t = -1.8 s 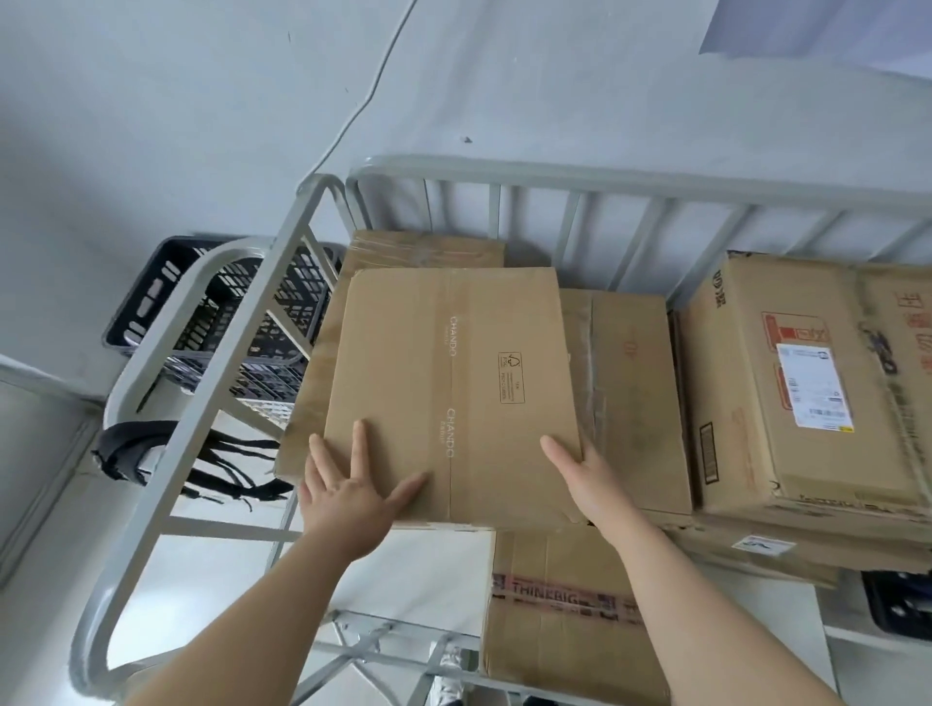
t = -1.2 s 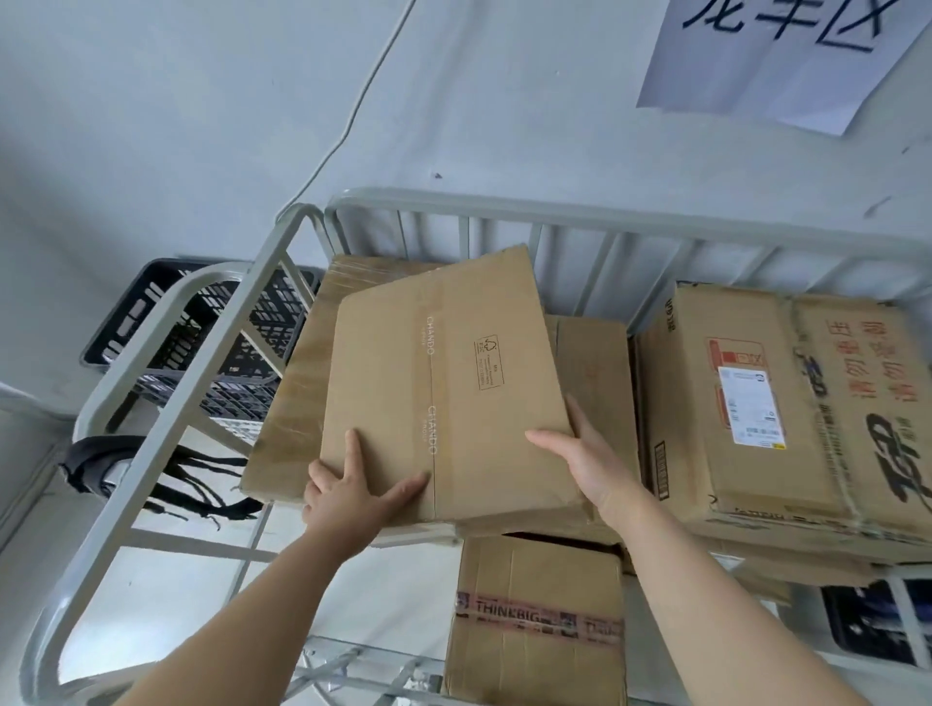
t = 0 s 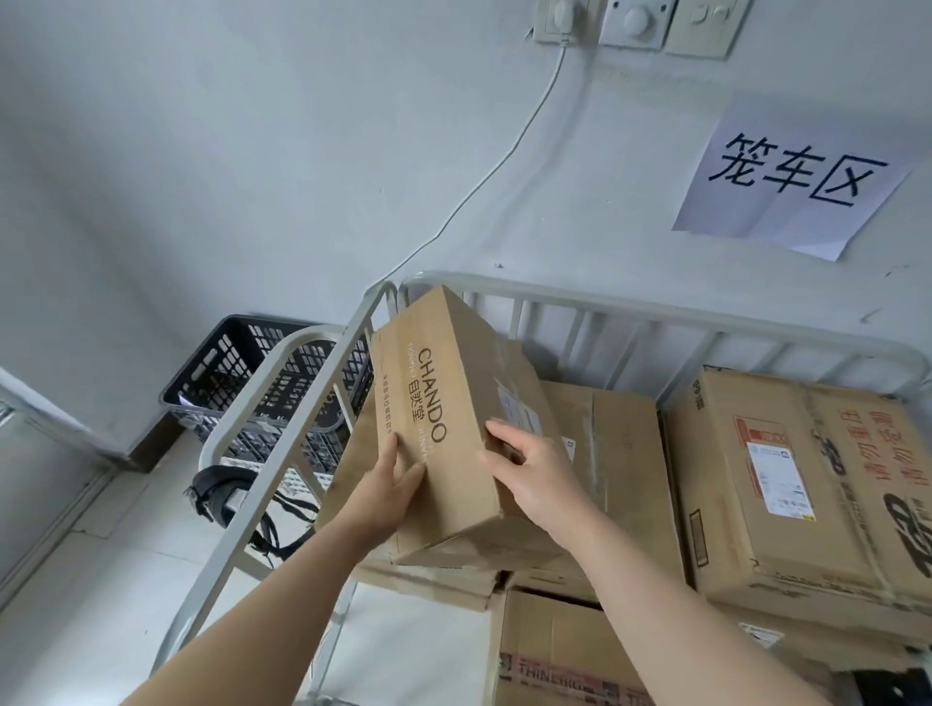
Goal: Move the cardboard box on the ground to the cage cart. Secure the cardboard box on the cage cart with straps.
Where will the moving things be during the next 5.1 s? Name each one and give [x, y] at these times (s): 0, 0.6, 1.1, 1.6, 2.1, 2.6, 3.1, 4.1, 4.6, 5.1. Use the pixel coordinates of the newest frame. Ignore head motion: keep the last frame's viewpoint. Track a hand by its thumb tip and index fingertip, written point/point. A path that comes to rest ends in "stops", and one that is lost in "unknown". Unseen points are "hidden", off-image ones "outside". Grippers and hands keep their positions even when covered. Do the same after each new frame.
CHANDO cardboard box: [459, 429] [452, 471] [564, 467] [606, 473] stops
black elastic strap with hooks: hidden hidden hidden hidden hidden hidden hidden [169, 437] [199, 408] [361, 407]
left hand: [421, 458]/[392, 426] [408, 485]/[378, 466] [507, 495]/[468, 439] [570, 504]/[537, 439] [573, 480]/[556, 446] [480, 452]/[469, 436] [171, 505]/[169, 498] [163, 445]/[172, 421] [138, 437]/[152, 405] [291, 434]/[302, 396]
right hand: [479, 453]/[484, 417] [491, 511]/[547, 457] [612, 516]/[655, 475] [657, 524]/[695, 486] [658, 497]/[680, 465] [559, 434]/[567, 393] [272, 465]/[281, 426] [202, 463]/[203, 423] [230, 422]/[265, 406] [405, 372]/[403, 390]

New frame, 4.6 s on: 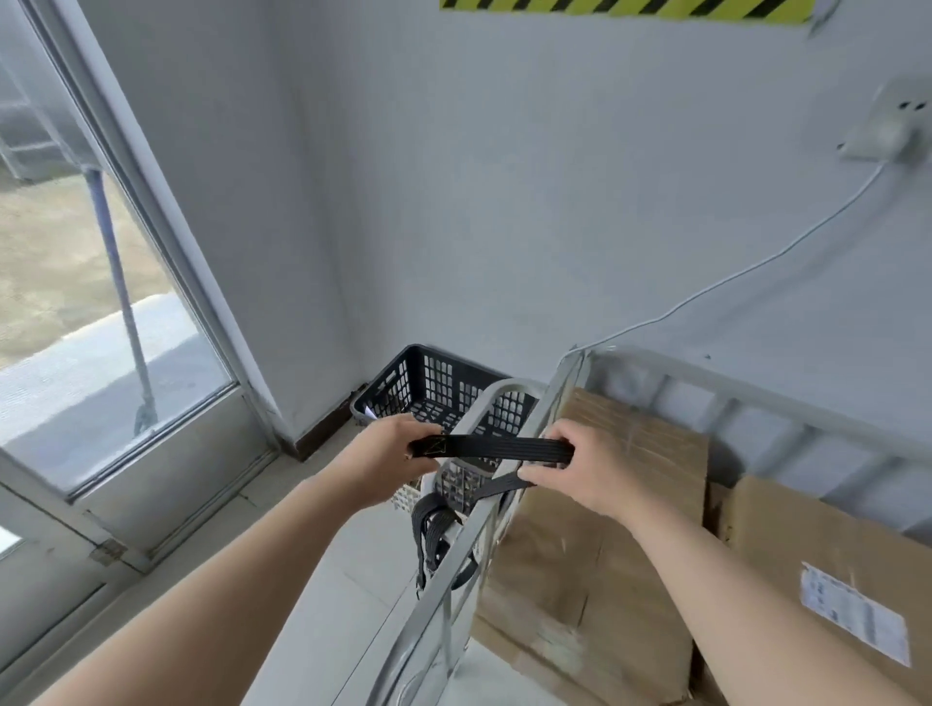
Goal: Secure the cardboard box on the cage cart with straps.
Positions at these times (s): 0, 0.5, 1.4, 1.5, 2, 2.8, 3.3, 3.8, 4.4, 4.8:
black elastic strap with hooks: [491, 448] [641, 488] [832, 638] [850, 646] [842, 621] outside outside outside [740, 637] [777, 631]
left hand: [439, 460]/[447, 433] [555, 493]/[566, 458] [660, 585]/[664, 587] [705, 600]/[712, 598] outside [804, 602]/[802, 605] [869, 632]/[859, 626] [732, 564]/[717, 593] [623, 537]/[620, 547] [708, 534]/[718, 564]
right hand: [519, 470]/[551, 463] [707, 469]/[704, 488] outside outside outside outside outside outside/[927, 539] [824, 610]/[809, 614] [782, 544]/[764, 539]

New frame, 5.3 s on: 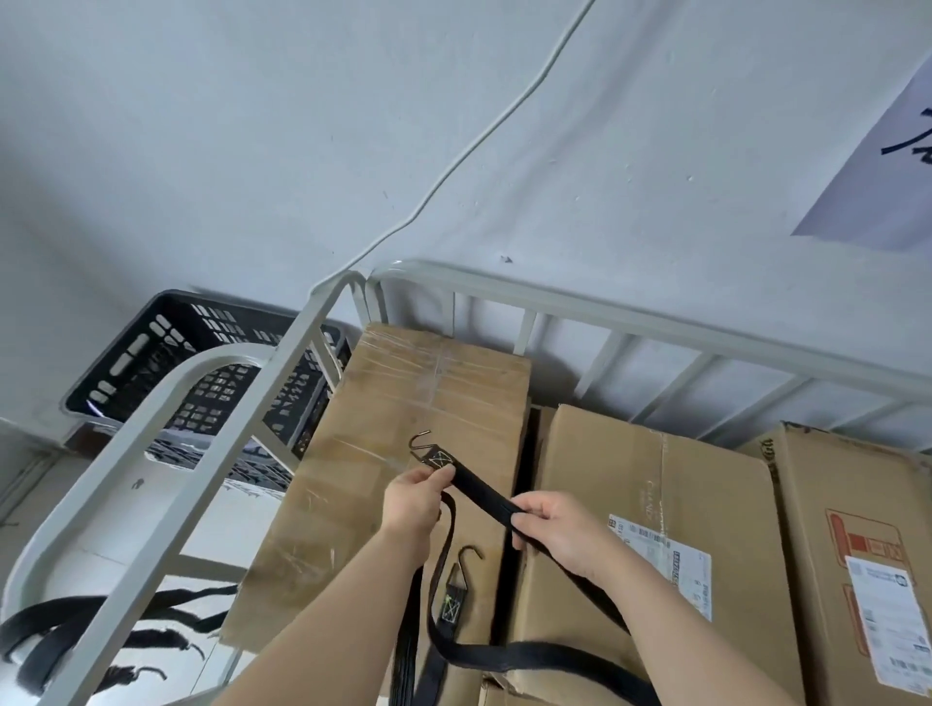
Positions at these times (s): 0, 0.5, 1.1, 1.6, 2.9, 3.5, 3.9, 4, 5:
black elastic strap with hooks: [524, 655] [416, 449] [453, 436] [566, 497] [755, 604] [775, 643] [786, 650] [790, 671] [814, 694]
left hand: [450, 470]/[448, 483] [332, 392]/[328, 407] [405, 377]/[400, 390] [602, 545]/[587, 549] outside outside outside outside outside
right hand: [513, 516]/[495, 520] [434, 436]/[424, 448] [492, 436]/[498, 462] [729, 649]/[758, 701] outside outside outside outside outside

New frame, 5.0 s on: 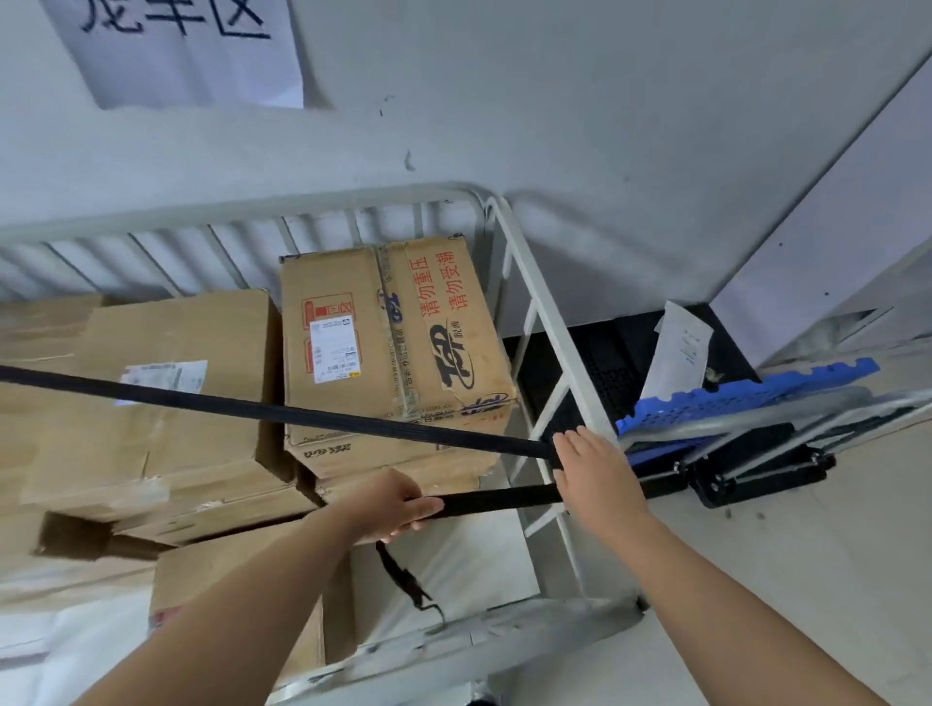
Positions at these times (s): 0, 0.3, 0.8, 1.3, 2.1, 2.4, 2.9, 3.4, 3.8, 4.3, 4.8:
black elastic strap with hooks: [393, 429] [346, 408] [319, 396] [278, 389] [202, 365] [147, 360] [177, 363] stops
left hand: [440, 499]/[414, 527] [237, 523]/[216, 543] outside outside outside outside outside outside outside outside outside
right hand: [554, 463]/[553, 433] [352, 501]/[360, 460] [111, 562]/[131, 577] outside outside outside outside outside outside outside outside

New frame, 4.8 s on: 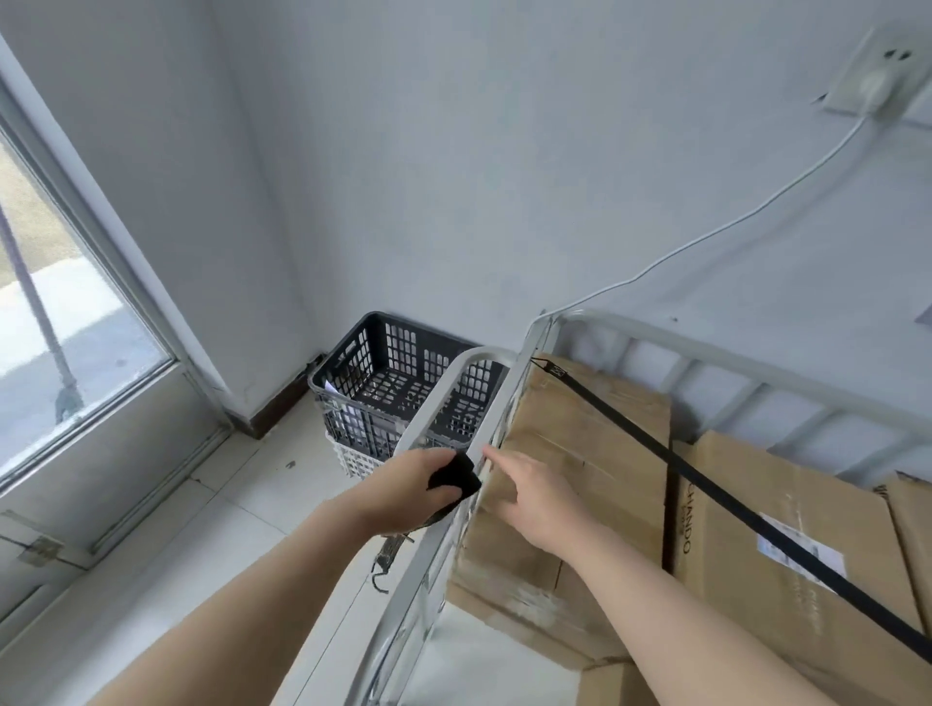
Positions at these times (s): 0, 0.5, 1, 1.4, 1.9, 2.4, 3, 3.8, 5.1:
black elastic strap with hooks: [451, 480] [649, 490] [895, 609] [921, 620] outside outside outside [633, 651] outside
left hand: [458, 486]/[456, 479] [617, 545]/[613, 535] [638, 562]/[643, 575] [631, 606]/[639, 624] [670, 544]/[667, 564] [766, 594]/[792, 540] [596, 577]/[616, 594] [489, 495]/[502, 492] outside
right hand: [483, 496]/[477, 442] [701, 487]/[666, 457] outside/[914, 520] outside outside outside [839, 559]/[852, 564] [692, 475]/[700, 478] outside

